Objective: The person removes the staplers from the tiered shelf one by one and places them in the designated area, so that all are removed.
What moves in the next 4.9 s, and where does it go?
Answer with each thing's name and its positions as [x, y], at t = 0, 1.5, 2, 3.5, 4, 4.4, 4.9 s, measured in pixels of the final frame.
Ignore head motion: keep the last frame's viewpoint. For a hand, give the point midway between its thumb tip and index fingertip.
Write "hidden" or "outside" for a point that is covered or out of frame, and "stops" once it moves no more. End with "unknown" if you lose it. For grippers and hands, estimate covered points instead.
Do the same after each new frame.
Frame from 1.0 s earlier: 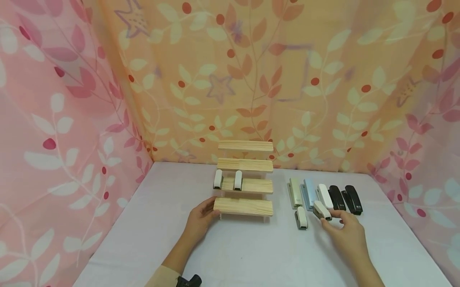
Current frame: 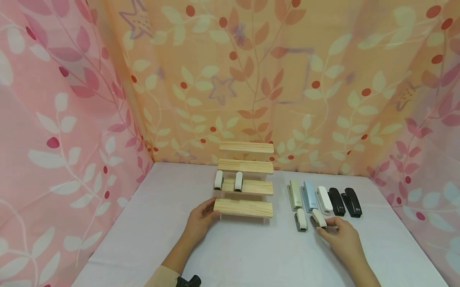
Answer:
right hand: [321, 228] [318, 210] [293, 186] [239, 184] [236, 185] [236, 185] [240, 187]

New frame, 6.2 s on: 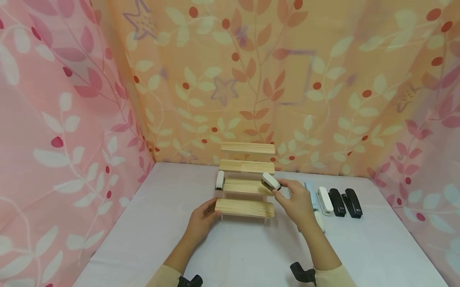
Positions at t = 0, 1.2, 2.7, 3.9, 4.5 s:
small white stapler: [270, 182] [329, 195] [336, 219] [336, 224] [334, 223]
right hand: [275, 187] [336, 202] [340, 226] [344, 224] [317, 211]

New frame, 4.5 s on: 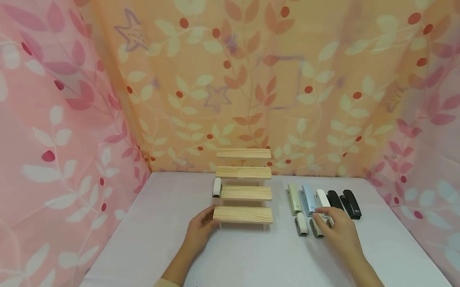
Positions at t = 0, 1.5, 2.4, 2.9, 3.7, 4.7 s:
small white stapler: [217, 187] [217, 187] [216, 188] [217, 187] [229, 182] [309, 191]
right hand: [315, 214] [227, 187] [214, 191] [215, 192] [230, 187] [317, 199]

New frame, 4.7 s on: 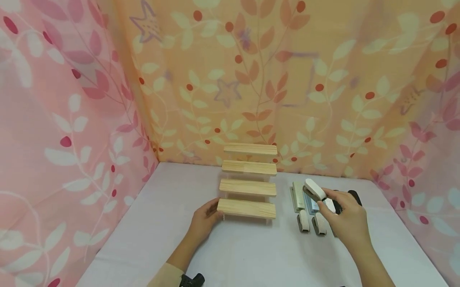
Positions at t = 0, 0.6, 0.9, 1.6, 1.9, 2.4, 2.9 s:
small white stapler: [314, 190] [347, 206] [354, 210] [353, 220] [353, 222] stops
right hand: [321, 198] [355, 214] [361, 219] [360, 226] [359, 229] [359, 233] [357, 238]

